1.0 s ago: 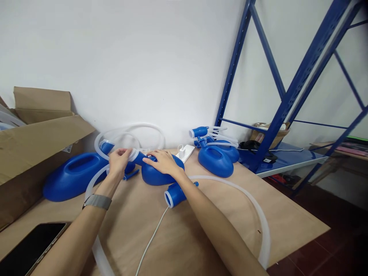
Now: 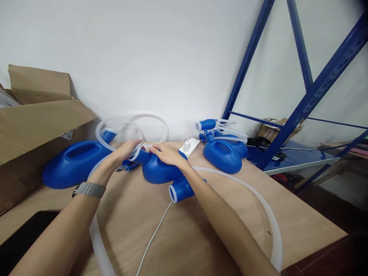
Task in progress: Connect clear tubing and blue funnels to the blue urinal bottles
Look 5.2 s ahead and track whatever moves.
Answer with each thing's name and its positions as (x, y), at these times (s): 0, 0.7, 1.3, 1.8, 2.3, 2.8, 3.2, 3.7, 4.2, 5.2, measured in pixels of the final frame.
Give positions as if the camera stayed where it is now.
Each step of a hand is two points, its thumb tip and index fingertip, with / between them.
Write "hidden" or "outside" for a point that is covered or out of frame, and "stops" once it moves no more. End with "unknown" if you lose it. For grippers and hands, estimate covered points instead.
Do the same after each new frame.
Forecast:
blue funnel with handle: (182, 189) (182, 189) (182, 189) (185, 190) (178, 154) (171, 141) (174, 143) (179, 143) (171, 146) (178, 149)
translucent white cap: (137, 150) (136, 153) (136, 147) (135, 142) (161, 153) (147, 135) (148, 139) (151, 140) (151, 147) (159, 152)
right hand: (149, 147)/(149, 153) (150, 149)/(153, 154) (160, 132)/(162, 134) (191, 205)/(173, 186) (178, 166)/(171, 145) (172, 161)/(176, 120) (172, 165)/(183, 118) (175, 168)/(185, 114) (194, 120)/(182, 130) (193, 128)/(185, 145)

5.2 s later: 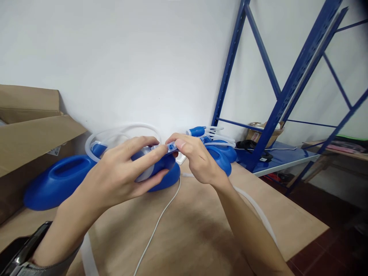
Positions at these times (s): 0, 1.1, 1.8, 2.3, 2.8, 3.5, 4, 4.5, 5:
blue funnel with handle: (161, 160) (152, 162) (153, 161) (100, 154) (89, 188) (102, 177) (95, 160) (109, 149) (122, 140)
translucent white cap: (144, 164) (140, 162) (142, 169) (70, 139) (86, 166) (89, 159) (74, 146) (85, 139) (92, 134)
long clear tube: (262, 217) (262, 217) (262, 217) (262, 217) (262, 217) (262, 218) (240, 196) hidden hidden
blue urinal bottle: (163, 177) (163, 177) (163, 177) (155, 175) (160, 176) stops
small metal hose clamp: hidden hidden hidden hidden (91, 213) (108, 201) (120, 183) (130, 167) (149, 153)
left hand: (159, 170)/(171, 151) (158, 164)/(164, 160) (158, 164)/(163, 156) (102, 139)/(95, 130) (107, 169)/(101, 167) (109, 155)/(110, 155) (97, 143)/(94, 145) (105, 132)/(107, 133) (112, 126)/(111, 121)
right hand: (173, 140)/(169, 155) (165, 149)/(158, 143) (164, 153)/(160, 150) (158, 163)/(154, 147) (164, 173)/(160, 155) (189, 179)/(188, 173) (179, 151)/(176, 147) (156, 162)/(151, 155) (159, 157)/(168, 160)

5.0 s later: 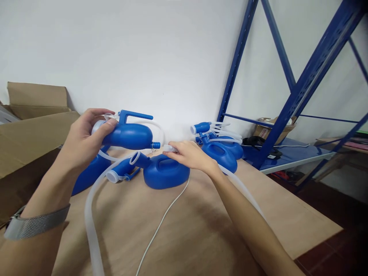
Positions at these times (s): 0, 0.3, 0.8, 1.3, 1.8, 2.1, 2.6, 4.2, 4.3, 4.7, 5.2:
blue funnel with handle: (127, 135) (138, 136) (141, 136) (137, 134) (126, 136) (122, 129) (137, 137) hidden (117, 139) (152, 155) (149, 173)
translucent white cap: (98, 129) (111, 131) (112, 132) (107, 130) (99, 128) (87, 123) (106, 131) hidden (89, 126) (144, 148) (142, 149)
long clear tube: hidden hidden (209, 171) (214, 168) (188, 136) hidden hidden (200, 130) (196, 132) (182, 142) (184, 147)
small metal hose clamp: (154, 148) (163, 147) (164, 147) (165, 145) (168, 140) hidden hidden hidden hidden (158, 137) (157, 133)
left hand: (117, 121)/(116, 116) (128, 124)/(124, 115) (130, 124)/(124, 110) (124, 118)/(117, 111) (116, 119)/(114, 114) (106, 113)/(106, 103) (135, 126)/(123, 112) unknown
right hand: (163, 152)/(173, 155) (158, 150)/(174, 147) (163, 151)/(175, 143) (166, 147)/(175, 142) (168, 146)/(174, 142) (169, 151)/(171, 151) (174, 150)/(172, 156) (189, 137)/(180, 137) (180, 138)/(172, 134) (163, 145)/(151, 128) (165, 151)/(155, 119)

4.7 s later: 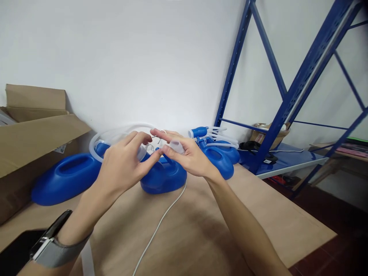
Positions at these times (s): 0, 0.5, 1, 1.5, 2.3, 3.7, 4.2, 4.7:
blue funnel with handle: (148, 159) (146, 177) (152, 191) (153, 179) (158, 184) hidden (106, 140) (109, 140)
translucent white cap: (141, 152) (138, 153) (145, 159) (143, 155) (148, 159) hidden hidden hidden
long clear tube: (177, 147) (175, 153) (240, 191) (246, 195) (245, 200) (246, 198) stops
small metal hose clamp: (155, 142) (154, 138) (162, 149) (163, 144) (165, 147) hidden hidden hidden
left hand: (160, 149)/(153, 143) (153, 145)/(154, 150) (166, 151)/(164, 156) (163, 150)/(163, 150) (163, 150)/(165, 154) unknown
right hand: (159, 149)/(148, 133) (161, 155)/(152, 124) (175, 150)/(158, 147) (164, 148)/(163, 137) (167, 157)/(159, 139) (164, 154)/(169, 157) (165, 155)/(159, 151) (166, 156)/(158, 153)

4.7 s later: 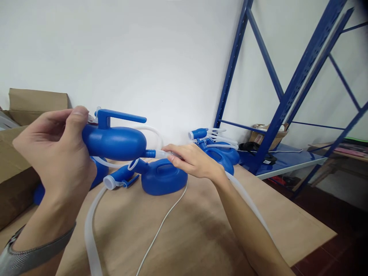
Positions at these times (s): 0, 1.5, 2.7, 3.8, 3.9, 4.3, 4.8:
blue funnel with handle: (114, 143) (118, 145) (107, 139) (113, 138) (113, 138) (112, 140) (117, 139)
translucent white cap: hidden (74, 142) (58, 138) (64, 139) (66, 139) (62, 140) (70, 139)
long clear tube: (247, 197) (245, 196) (191, 150) (254, 179) (254, 180) (259, 180) (263, 184)
small metal hose clamp: hidden (168, 153) (160, 144) (163, 142) (162, 142) (159, 146) (159, 145)
left hand: (89, 113)/(89, 112) (113, 125)/(98, 121) (79, 110)/(76, 109) (84, 111)/(81, 109) (87, 112)/(84, 109) (84, 115)/(80, 111) (96, 116)/(91, 114)
right hand: (167, 157)/(160, 154) (162, 156)/(158, 153) (170, 187)/(162, 185) (156, 149)/(155, 160) (154, 148)/(156, 161) (153, 152)/(157, 167) (154, 150)/(158, 165)

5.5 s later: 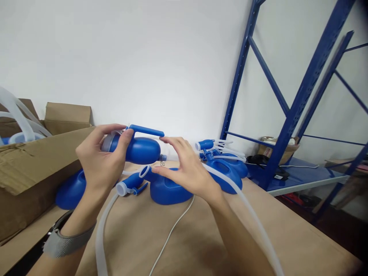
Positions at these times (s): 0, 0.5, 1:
blue funnel with handle: (137, 150) (173, 144) (174, 150)
translucent white cap: (107, 143) (157, 141) (159, 149)
long clear tube: (247, 204) (256, 203) (262, 209)
left hand: (130, 130)/(126, 130) (136, 156)/(132, 152) unknown
right hand: (150, 170)/(155, 144) (172, 156)/(179, 136) (175, 161)/(178, 142)

